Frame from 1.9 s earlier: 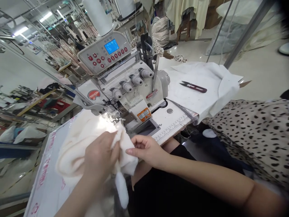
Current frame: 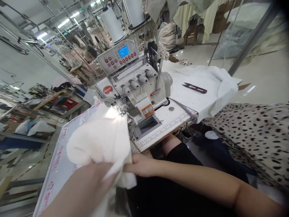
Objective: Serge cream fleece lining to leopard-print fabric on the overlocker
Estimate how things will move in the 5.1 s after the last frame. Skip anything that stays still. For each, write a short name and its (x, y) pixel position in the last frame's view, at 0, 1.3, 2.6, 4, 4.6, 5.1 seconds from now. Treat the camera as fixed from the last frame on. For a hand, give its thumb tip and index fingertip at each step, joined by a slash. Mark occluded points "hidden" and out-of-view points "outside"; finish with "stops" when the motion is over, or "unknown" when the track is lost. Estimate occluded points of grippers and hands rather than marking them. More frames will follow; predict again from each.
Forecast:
cream fleece piece with leopard-print layer: (103, 145) (115, 150) (104, 150) (108, 182) (111, 178) (112, 178)
left hand: (114, 171)/(108, 178) (114, 132)/(114, 124) (60, 143)/(57, 149) outside outside outside
right hand: (121, 169)/(124, 174) (139, 157)/(155, 160) (130, 163)/(129, 163) outside outside outside

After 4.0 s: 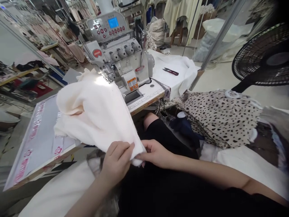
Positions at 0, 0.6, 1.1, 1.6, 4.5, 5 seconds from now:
cream fleece piece with leopard-print layer: (97, 115) (99, 112) (100, 112) (98, 113) (89, 100) (82, 90)
left hand: (129, 151)/(137, 145) (133, 153)/(140, 150) (134, 154)/(140, 151) (138, 154)/(141, 151) unknown
right hand: (134, 160)/(133, 156) (143, 150)/(148, 161) (142, 150)/(149, 161) (148, 139)/(146, 159) (130, 104)/(127, 108) (120, 91)/(115, 95)

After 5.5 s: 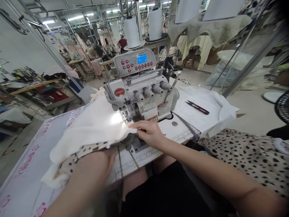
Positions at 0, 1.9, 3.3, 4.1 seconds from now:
cream fleece piece with leopard-print layer: (90, 133) (54, 175) outside (84, 197)
right hand: (138, 130)/(130, 130) (151, 142)/(151, 143) outside/(104, 205) (109, 187)/(121, 179)

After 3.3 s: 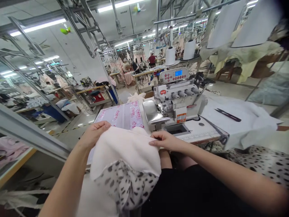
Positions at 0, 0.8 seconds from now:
cream fleece piece with leopard-print layer: (126, 160) (134, 149)
left hand: (111, 125)/(109, 130) (116, 118)/(112, 116)
right hand: (149, 144)/(154, 145) (159, 136)/(162, 139)

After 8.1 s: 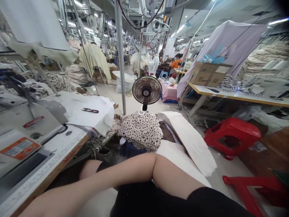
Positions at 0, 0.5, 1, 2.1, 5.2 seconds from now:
leopard-print fabric piece with white ears: (140, 130) (140, 130) (140, 130) (140, 130) outside

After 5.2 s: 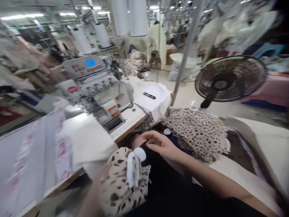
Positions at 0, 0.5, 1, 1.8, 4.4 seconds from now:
leopard-print fabric piece with white ears: (124, 181) (99, 195) (111, 202) outside outside
right hand: (148, 148)/(142, 140) (122, 182)/(117, 153) (122, 168)/(123, 166) (112, 211)/(108, 194) (118, 180)/(121, 174)

